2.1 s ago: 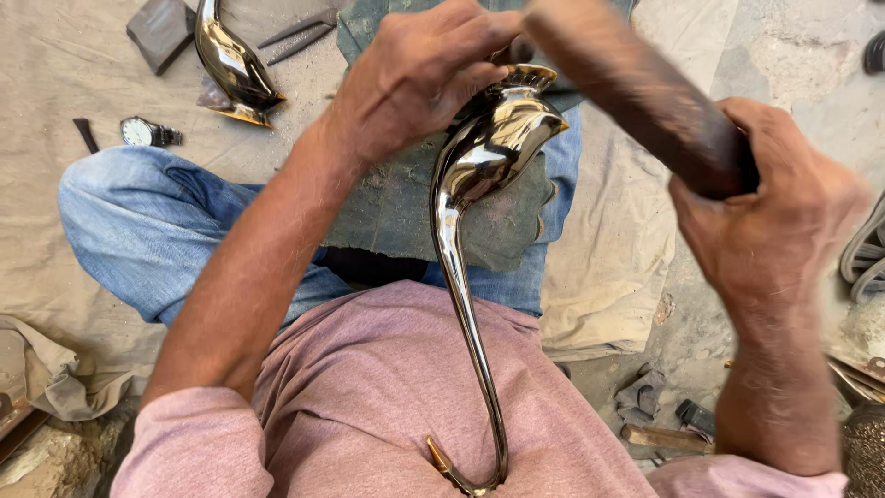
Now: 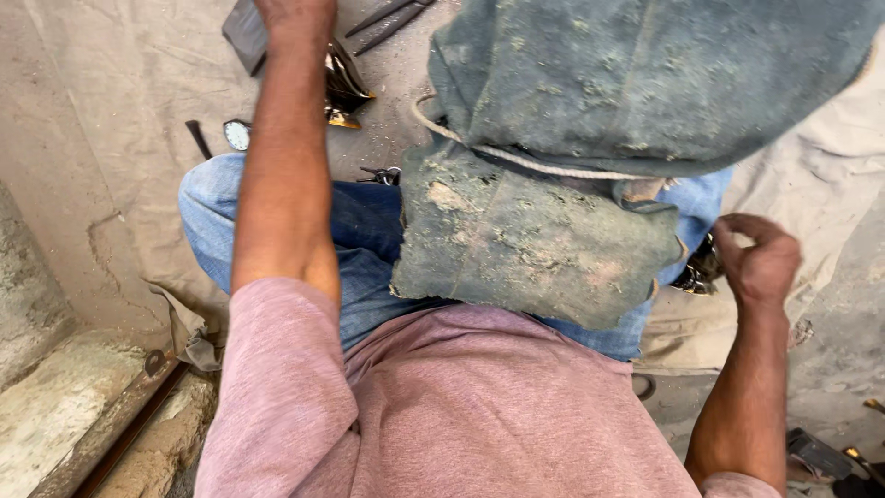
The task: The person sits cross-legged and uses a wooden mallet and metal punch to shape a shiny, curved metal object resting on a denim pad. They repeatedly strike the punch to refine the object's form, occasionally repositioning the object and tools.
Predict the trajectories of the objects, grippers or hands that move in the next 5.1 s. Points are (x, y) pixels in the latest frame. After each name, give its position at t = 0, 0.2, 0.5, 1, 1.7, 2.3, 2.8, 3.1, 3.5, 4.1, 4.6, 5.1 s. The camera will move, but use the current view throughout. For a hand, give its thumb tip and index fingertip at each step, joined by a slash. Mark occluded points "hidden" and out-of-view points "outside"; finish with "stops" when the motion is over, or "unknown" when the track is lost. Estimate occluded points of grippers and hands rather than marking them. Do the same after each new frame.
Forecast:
polished brass swan figurine: (698, 266) (706, 249) stops
polished brass swan figurine: (342, 76) (323, 82) (288, 94) (591, 289) (573, 221) (569, 221) (540, 202) (552, 234) (592, 234) (595, 250) (578, 193) (569, 187)
dark metal punch: hidden hidden (137, 60) hidden hidden hidden (428, 82) (352, 8) (439, 208) (390, 91) (362, 102) (543, 195)
knotted white rope: (539, 165) (539, 165) (539, 165) (539, 165) (539, 165) (539, 165) (558, 96) (510, 96) (563, 199) (526, 88) (544, 130) (606, 190)
right hand: (699, 199)/(717, 186) (823, 384)/(844, 375) outside unknown

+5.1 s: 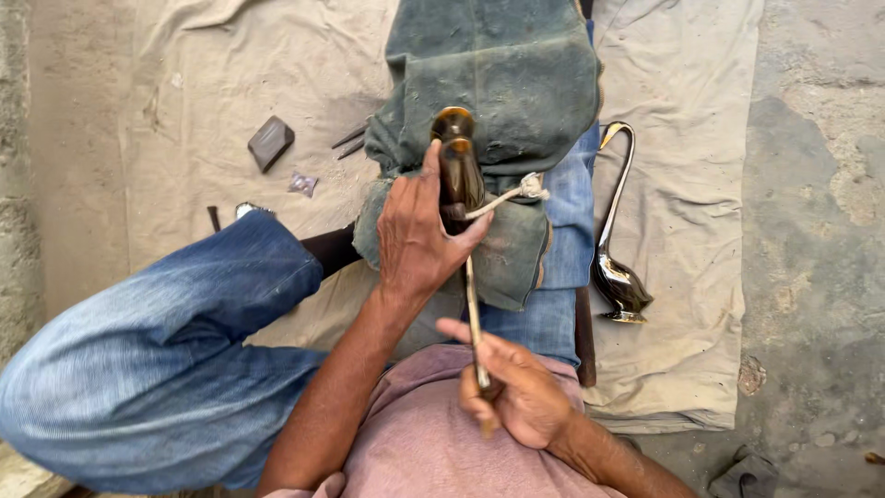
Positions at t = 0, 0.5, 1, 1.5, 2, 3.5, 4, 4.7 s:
polished brass swan figurine: (463, 194) (476, 214) (469, 199) (465, 194) (465, 194) (474, 189) (464, 191) (464, 191)
wooden mallet stick: (584, 332) (584, 332) (584, 332) (582, 317) hidden (532, 286) (587, 216) (720, 144)
dark metal punch: (455, 212) (467, 244) (454, 246) (432, 110) (422, 68) (485, 72) (442, 95) (513, 97)
knotted white rope: (495, 203) (503, 216) (486, 204) (454, 210) stops
left hand: (488, 218)/(430, 142) (502, 239)/(443, 158) (487, 255)/(440, 148) (432, 127)/(431, 94) (450, 89)/(442, 55) (510, 96)/(502, 68) (475, 109)/(466, 84) (508, 132)/(516, 68)
right hand: (491, 344)/(448, 324) (522, 395)/(504, 423) (594, 324)/(587, 317) (580, 311)/(591, 282) (579, 337)/(586, 311) (487, 390)/(507, 367) (530, 327)/(547, 317) (665, 204)/(686, 182)

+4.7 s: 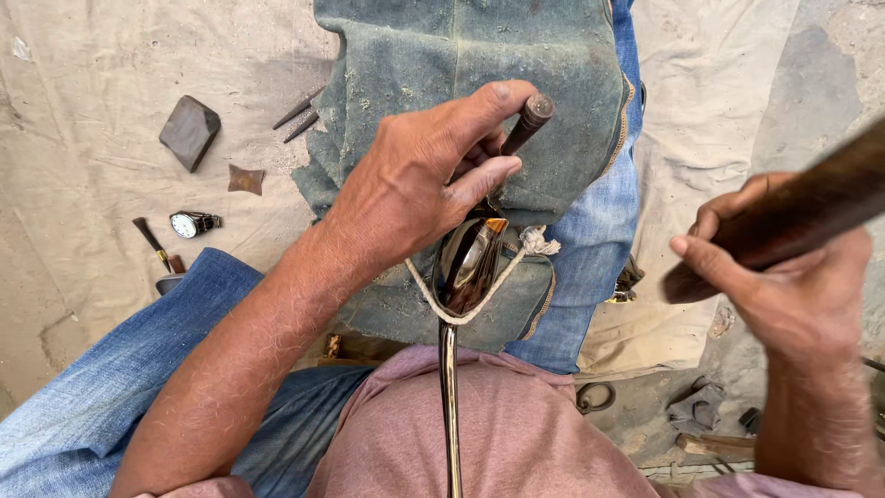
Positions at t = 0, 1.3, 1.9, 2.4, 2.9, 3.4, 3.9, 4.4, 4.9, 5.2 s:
polished brass swan figurine: (465, 274) (465, 274) (465, 274) (465, 274) (465, 274) (465, 274) (465, 274) (465, 274) (462, 269) (422, 321)
wooden mallet stick: (788, 219) (742, 116) (835, 148) (840, 161) (673, 167) (698, 140) (812, 130) (617, 240) (527, 207) (438, 210)
dark metal punch: (523, 129) (528, 146) (528, 131) (530, 147) (530, 162) (534, 146) (531, 140) (436, 205) (422, 295) (395, 273)
left hand: (514, 171)/(529, 92) (514, 180)/(539, 120) (518, 173)/(529, 109) (518, 181)/(537, 118) (517, 185)/(547, 125) (517, 181)/(530, 117) (519, 176)/(529, 112) (455, 245)/(443, 191) (459, 311)/(425, 251) (446, 257)/(418, 201)
right hand: (692, 239)/(722, 219) (760, 199)/(763, 148) (749, 188)/(759, 161) (746, 187)/(784, 141) (734, 193)/(740, 145) (749, 184)/(761, 127) (731, 176)/(739, 132) (547, 319)/(561, 274) (469, 250)/(517, 207) (423, 246)/(483, 206)

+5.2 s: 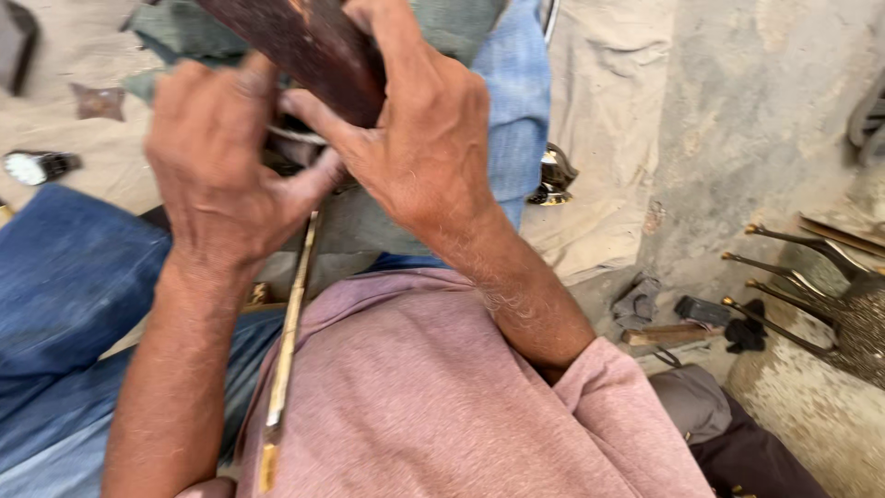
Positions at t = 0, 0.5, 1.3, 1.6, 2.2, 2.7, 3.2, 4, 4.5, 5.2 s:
polished brass swan figurine: (555, 169) (555, 169) (581, 194) (567, 188) (556, 187) stops
polished brass swan figurine: (307, 194) (329, 130) (315, 154) (312, 154) (337, 132) (335, 119) (390, 113) (394, 101) (393, 90) (399, 98)
wooden mallet stick: (304, 48) (478, 180) stops
dark metal punch: (277, 155) (291, 93) (273, 45) (287, 36) (318, 15) (309, 37) (263, 62) outside (294, 77) outside
knotted white rope: (297, 136) (297, 136) (297, 136) (297, 136) (297, 136) (365, 103) (364, 94) (335, 74) (349, 60) (356, 56)
worn green denim pad: (353, 208) (353, 208) (353, 208) (353, 208) (353, 208) (353, 208) (353, 208) (353, 208) (353, 208) outside
left hand: (343, 137)/(280, 45) (326, 109)/(302, 55) (305, 75)/(287, 37) (331, 27)/(305, 36) outside outside (332, 18)/(285, 30) outside (296, 45)/(329, 17) outside
right hand: (297, 104)/(356, 26) (550, 169)/(560, 147) (724, 190)/(651, 193) (653, 85)/(598, 128) (506, 169)/(507, 163) (342, 220)/(332, 198) (402, 194)/(412, 173) (411, 147)/(433, 171) (397, 212)/(414, 226) (396, 206)/(412, 224)

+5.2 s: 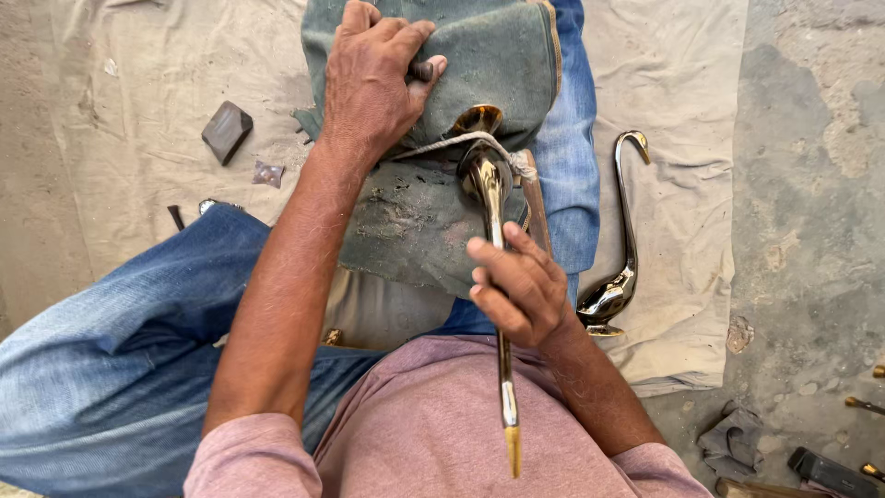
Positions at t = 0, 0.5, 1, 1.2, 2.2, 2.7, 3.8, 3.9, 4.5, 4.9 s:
polished brass swan figurine: (487, 177) (487, 151) (463, 159) (437, 168) (427, 211) (452, 192) stops
wooden mallet stick: (536, 221) (536, 221) (536, 221) (536, 221) (536, 221) (561, 279) (584, 212) (630, 229) (641, 207) (651, 220)
dark metal punch: (420, 69) (418, 137) (433, 134) (431, 134) (439, 196) (421, 120) (532, 161) (533, 172) (521, 158) (514, 171)
left hand: (448, 57)/(436, 10) (410, 158)/(422, 132) (502, 159)/(455, 116) (497, 152)/(471, 125) (469, 209)/(466, 178) (408, 134)/(424, 97) (499, 149)/(532, 147) (503, 153)/(535, 157) (488, 152)/(520, 147) (479, 161)/(514, 156)
right hand: (473, 265)/(484, 280) (487, 196)/(506, 170) (475, 205)/(504, 168) (472, 214)/(488, 179) (555, 190)/(562, 150) (556, 324)/(570, 277) (546, 276)/(568, 265) (545, 274)/(566, 272) (559, 269)/(578, 266) (565, 268)/(583, 263)

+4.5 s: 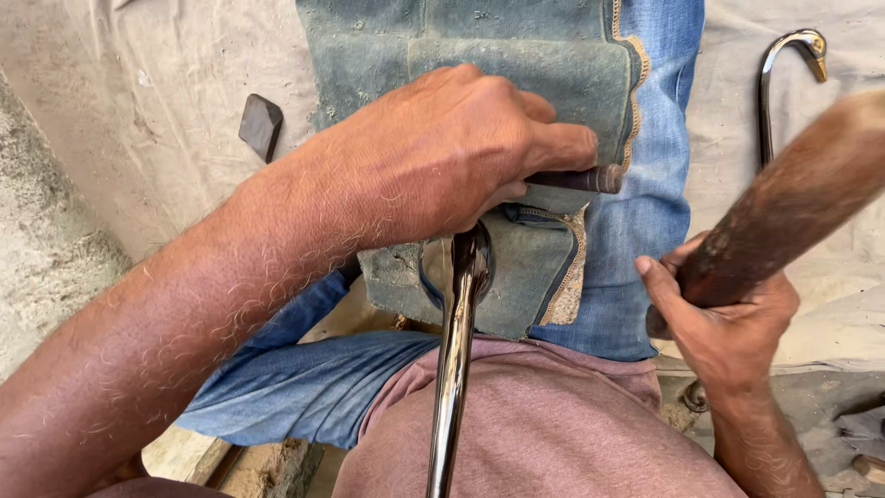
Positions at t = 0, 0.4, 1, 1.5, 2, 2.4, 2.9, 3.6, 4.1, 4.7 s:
wooden mallet stick: (781, 214) (797, 236) (708, 191) (862, 100) (665, 134) (655, 99) outside outside (507, 29) outside
dark metal punch: (570, 178) (561, 196) (560, 159) (530, 160) (491, 171) (490, 140) (449, 142) (431, 148) (433, 158) (415, 151)
left hand: (520, 174)/(568, 160) (510, 184)/(560, 172) (518, 185)/(581, 135) (506, 179)/(540, 131) (485, 186)/(488, 146) (477, 177)/(496, 123) (461, 180)/(453, 140) (459, 174)/(439, 138) (454, 180)/(446, 140) (445, 181)/(426, 141)
right hand: (644, 271)/(673, 267) (653, 267)/(681, 263) (674, 245)/(706, 225) (741, 182)/(759, 145) (777, 192)/(772, 109) (773, 160)/(781, 69) (730, 96)/outside (734, 96)/outside (718, 66)/outside (665, 40)/outside

